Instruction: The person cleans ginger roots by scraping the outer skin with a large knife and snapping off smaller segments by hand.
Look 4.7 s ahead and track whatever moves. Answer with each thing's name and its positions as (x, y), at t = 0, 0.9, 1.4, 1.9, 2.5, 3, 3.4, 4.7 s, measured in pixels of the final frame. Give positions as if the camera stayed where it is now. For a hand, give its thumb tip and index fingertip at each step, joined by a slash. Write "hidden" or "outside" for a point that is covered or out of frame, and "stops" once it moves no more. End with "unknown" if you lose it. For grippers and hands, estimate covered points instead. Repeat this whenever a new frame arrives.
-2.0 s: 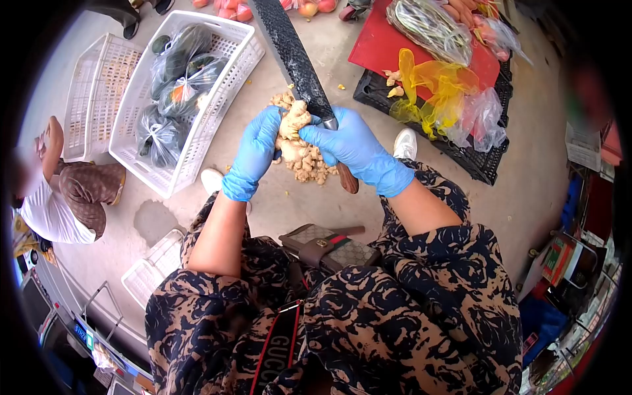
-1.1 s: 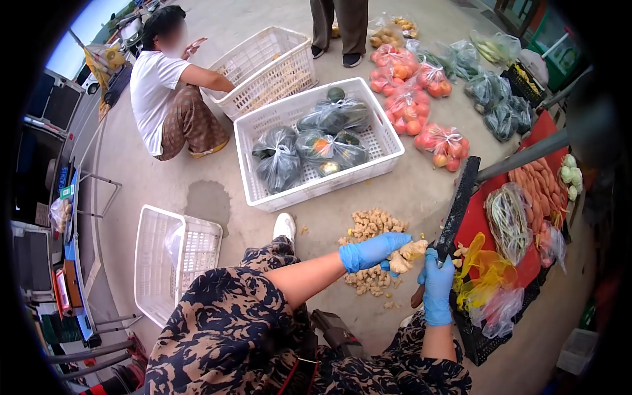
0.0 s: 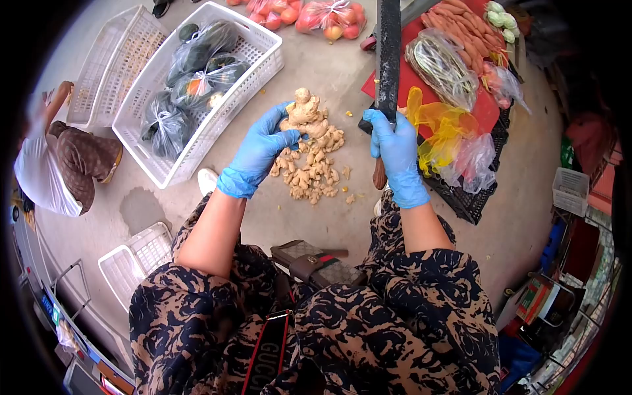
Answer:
large dark knife with wooden handle: (387, 79) (340, 112) (339, 97) (308, 101) (299, 126) (353, 98) (340, 113) (463, 136)
knobby ginger root: (305, 115) (313, 125) (311, 128) (314, 136) (310, 150) (310, 128) (309, 145) (396, 120)
left hand: (301, 132)/(300, 107) (297, 139)/(305, 125) (313, 138)/(313, 121) (295, 124)/(309, 117) (294, 131)/(310, 128) (284, 124)/(310, 115) (309, 144)/(313, 137) (318, 168)/(315, 153)
right hand: (371, 113)/(371, 120) (326, 140)/(329, 150) (323, 145)/(326, 133) (348, 142)/(358, 128) (341, 151)/(353, 142) (352, 124)/(348, 134) (335, 148)/(343, 149) (456, 149)/(444, 146)

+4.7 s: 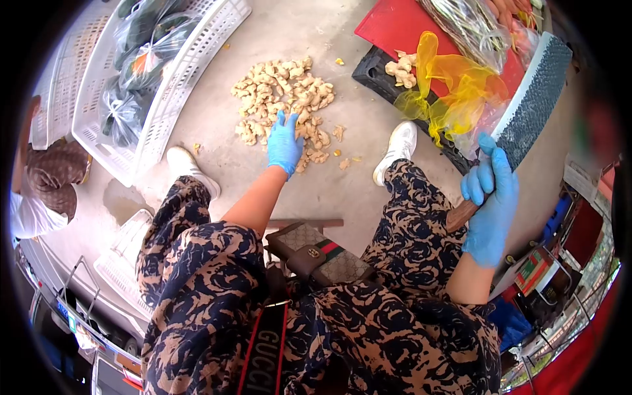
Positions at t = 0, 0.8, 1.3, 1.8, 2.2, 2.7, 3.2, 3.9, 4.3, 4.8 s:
large dark knife with wooden handle: (513, 133) (432, 184) outside (352, 343) (326, 377) (273, 221) (285, 153) (348, 118) (305, 123) (359, 103)
large branched ginger root: hidden (283, 221) outside outside (235, 367) hidden hidden (262, 242) (263, 242) (250, 243)
small ginger piece: hidden hidden hidden (349, 336) (313, 363) (291, 257) (311, 184) (298, 169) (293, 179) (273, 164)
left hand: (300, 136)/(294, 117) (276, 249)/(269, 219) outside outside (217, 370)/(232, 358) (285, 274)/(291, 264) (311, 200)/(287, 203) (287, 181)/(299, 181) (271, 170)/(301, 183) (261, 185)/(292, 170)
right hand: (500, 151)/(481, 138) (370, 257)/(371, 214) outside (344, 344)/(354, 326) (324, 372)/(321, 354) (307, 285)/(306, 258) (341, 206)/(357, 191) (334, 187)/(326, 173) (306, 200)/(304, 181) (371, 160)/(385, 152)

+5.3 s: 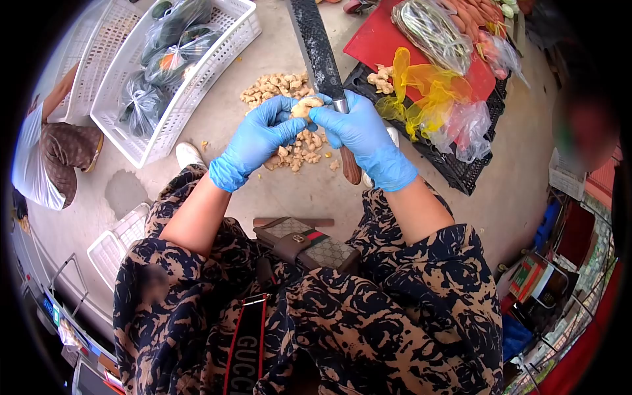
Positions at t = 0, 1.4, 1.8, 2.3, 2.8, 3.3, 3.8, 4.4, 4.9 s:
large dark knife with wooden handle: (327, 74) (253, 97) (251, 127) (251, 119) (306, 85) (250, 150) (245, 156) (247, 150) (294, 67)
large branched ginger root: hidden (264, 145) (270, 157) (274, 157) (245, 154) (254, 166) (261, 176) (267, 174) (247, 157)
small ginger piece: (306, 108) hidden hidden (287, 96) (262, 98) (270, 103) (277, 108) (277, 107) (262, 110)
left hand: (303, 116)/(306, 112) (264, 100)/(284, 108) (267, 111)/(288, 116) (265, 122)/(282, 119) (250, 98)/(273, 103) (254, 115)/(273, 114) (286, 138)/(293, 132) (296, 137)/(291, 151) (267, 108)/(284, 125)
right hand: (314, 110)/(311, 109) (318, 124)/(320, 109) (309, 137)/(310, 111) (310, 136)/(312, 108) (338, 113)/(348, 118) (312, 139)/(318, 119) (304, 144)/(312, 128) (312, 140)/(310, 125) (325, 104)/(337, 104)

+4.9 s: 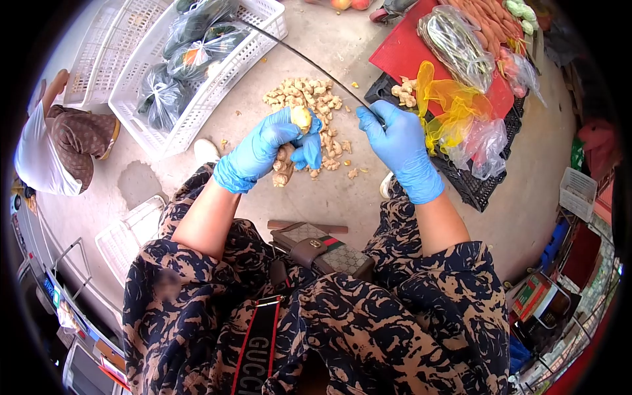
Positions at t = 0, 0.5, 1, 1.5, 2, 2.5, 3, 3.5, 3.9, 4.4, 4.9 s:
large dark knife with wooden handle: (331, 77) (276, 139) (295, 116) (319, 80) (371, 71) (457, 72) (443, 71) (415, 66) (440, 63) (431, 81) (468, 98)
large branched ginger root: (282, 165) (286, 174) (287, 173) (288, 172) (289, 171) (276, 142) (280, 144) (289, 138) (290, 145) (290, 141) (281, 145)
small ginger piece: (300, 118) (302, 121) (303, 123) (305, 125) (371, 105) hidden hidden hidden (422, 84) (394, 72) (394, 72)
yellow mesh bag: (453, 109) (453, 109) (453, 109) (453, 109) (453, 109) (453, 109) (453, 109) (453, 109) (453, 109) (456, 112) (474, 112)
left hand: (307, 118)/(321, 136) (307, 137)/(314, 135) (313, 120)/(306, 147) (317, 137)/(305, 134) (319, 126)/(318, 127) (274, 97)/(293, 101) (287, 105)/(299, 106) (295, 104)/(302, 108) (301, 110)/(307, 110) (298, 107)/(305, 109) (289, 108)/(298, 109)
right hand: (359, 118)/(369, 118) (340, 144)/(352, 136) (347, 138)/(356, 134) (323, 131)/(331, 127) (375, 108)/(383, 108) (446, 88)/(446, 95) (440, 93)/(443, 96) (423, 85)/(428, 84) (436, 80)/(437, 87) (435, 102)/(435, 105) (472, 119)/(475, 120)

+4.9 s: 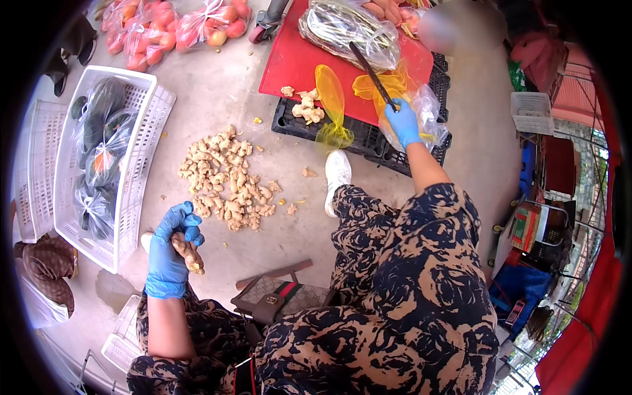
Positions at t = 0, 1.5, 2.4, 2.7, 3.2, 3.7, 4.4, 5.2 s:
large dark knife with wooden handle: (377, 83) (493, 177) (218, 130) (211, 140) (207, 139) (200, 139) (189, 150) (185, 246)
large branched ginger root: (188, 253) (112, 296) (129, 229) (106, 242) (137, 222) (151, 206) (165, 220) (200, 216)
yellow mesh bag: (390, 94) (373, 154) (380, 121) stops
left hand: (177, 213)/(188, 206) (101, 287)/(98, 289) (120, 232)/(123, 210) (96, 256)/(98, 211) (126, 236)/(135, 202) (131, 213)/(153, 193) (155, 238)/(164, 208) (173, 232)/(190, 217)
right hand: (389, 105)/(394, 102) (428, 193)/(422, 188) (231, 157)/(232, 161) (224, 174)/(225, 166) (222, 178)/(223, 169) (221, 184)/(230, 177) (215, 198)/(227, 193) (240, 233)/(224, 222)

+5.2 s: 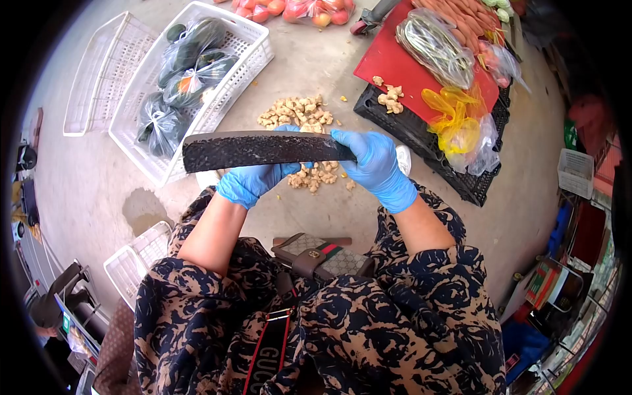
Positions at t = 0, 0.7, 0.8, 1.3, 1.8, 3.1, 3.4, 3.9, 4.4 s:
large dark knife with wooden handle: (288, 147) (321, 86) (281, 136) (265, 185) (278, 163) (333, 96) (328, 98) (325, 110) (327, 108)
large branched ginger root: (310, 129) (291, 140) (275, 157) (286, 151) (290, 146) (310, 134) (321, 135) (328, 144) (328, 139)
left hand: (282, 132)/(297, 130) (281, 135)/(294, 119) (272, 119)/(284, 120) (296, 125)/(298, 138) (311, 151)/(316, 153) (317, 145)/(311, 125) (322, 153)/(314, 127) (329, 165)/(321, 134) (303, 136)/(317, 134)
right hand: (339, 154)/(337, 135) (353, 130)/(357, 117) (335, 150)/(336, 128) (315, 171)/(302, 154) (333, 156)/(327, 141) (329, 124)/(331, 123) (325, 127)/(326, 123) (324, 130)/(321, 133) (337, 128)/(328, 137)

